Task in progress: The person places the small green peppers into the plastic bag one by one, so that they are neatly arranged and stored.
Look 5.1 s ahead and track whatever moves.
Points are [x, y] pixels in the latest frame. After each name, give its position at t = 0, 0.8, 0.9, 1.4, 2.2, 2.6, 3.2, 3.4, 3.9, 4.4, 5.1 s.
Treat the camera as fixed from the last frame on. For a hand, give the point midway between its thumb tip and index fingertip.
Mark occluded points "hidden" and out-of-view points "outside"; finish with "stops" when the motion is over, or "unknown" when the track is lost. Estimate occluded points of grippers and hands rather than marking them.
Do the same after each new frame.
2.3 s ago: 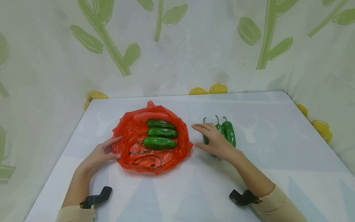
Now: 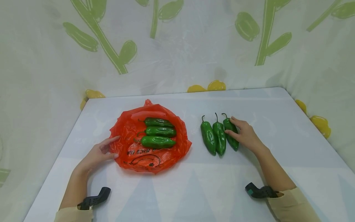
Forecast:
green pepper: [231, 133] [234, 132] [235, 132] [237, 127] [238, 122] [236, 120] [222, 112] [217, 109] [200, 108] [173, 118] [151, 141]
right hand: [228, 126] [231, 126] [232, 125] [234, 125] [236, 121] [234, 119] [219, 110] [213, 107] [195, 106] [167, 117] [146, 141]

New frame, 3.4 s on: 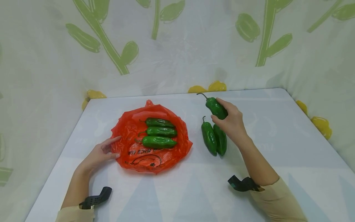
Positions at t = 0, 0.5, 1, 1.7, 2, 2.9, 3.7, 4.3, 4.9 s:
green pepper: [218, 109] [201, 108] [174, 117] [153, 140] [151, 147] [154, 152] [157, 151] stops
right hand: [214, 107] [196, 106] [168, 117] [147, 141] [145, 147] [147, 153] [152, 147] [162, 142] [179, 134]

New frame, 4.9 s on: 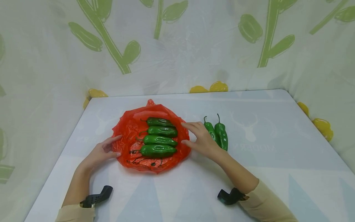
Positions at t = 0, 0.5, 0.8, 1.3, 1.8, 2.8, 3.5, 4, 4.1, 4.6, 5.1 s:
green pepper: [222, 137] [222, 137] [222, 137] [222, 137] [223, 137] [226, 128] [223, 126] [210, 126] [208, 126] [193, 128] [180, 126]
right hand: [180, 134] [196, 131] [207, 130] [219, 127] [221, 130] [222, 126] [216, 124] [204, 124] [202, 124] [186, 126] [173, 126]

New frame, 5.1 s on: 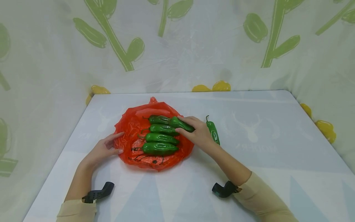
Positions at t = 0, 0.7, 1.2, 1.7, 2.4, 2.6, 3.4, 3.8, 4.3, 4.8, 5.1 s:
green pepper: [183, 125] [159, 127] [159, 123] [162, 122] stops
right hand: [176, 125] [152, 128] [151, 123] [155, 122] [155, 123] [156, 123] [170, 127] [183, 128] [200, 130] [206, 131] [208, 129]

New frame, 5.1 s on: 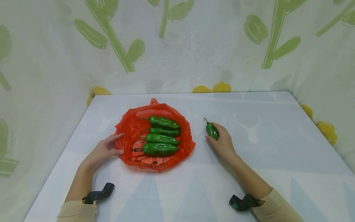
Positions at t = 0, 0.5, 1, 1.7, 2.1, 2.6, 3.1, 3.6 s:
green pepper: [214, 133] [213, 131] [209, 125] [198, 121] [185, 124] [163, 128] [160, 133] [161, 134]
right hand: [209, 130] [208, 129] [203, 122] [192, 118] [178, 122] [158, 130] [153, 135] [152, 137]

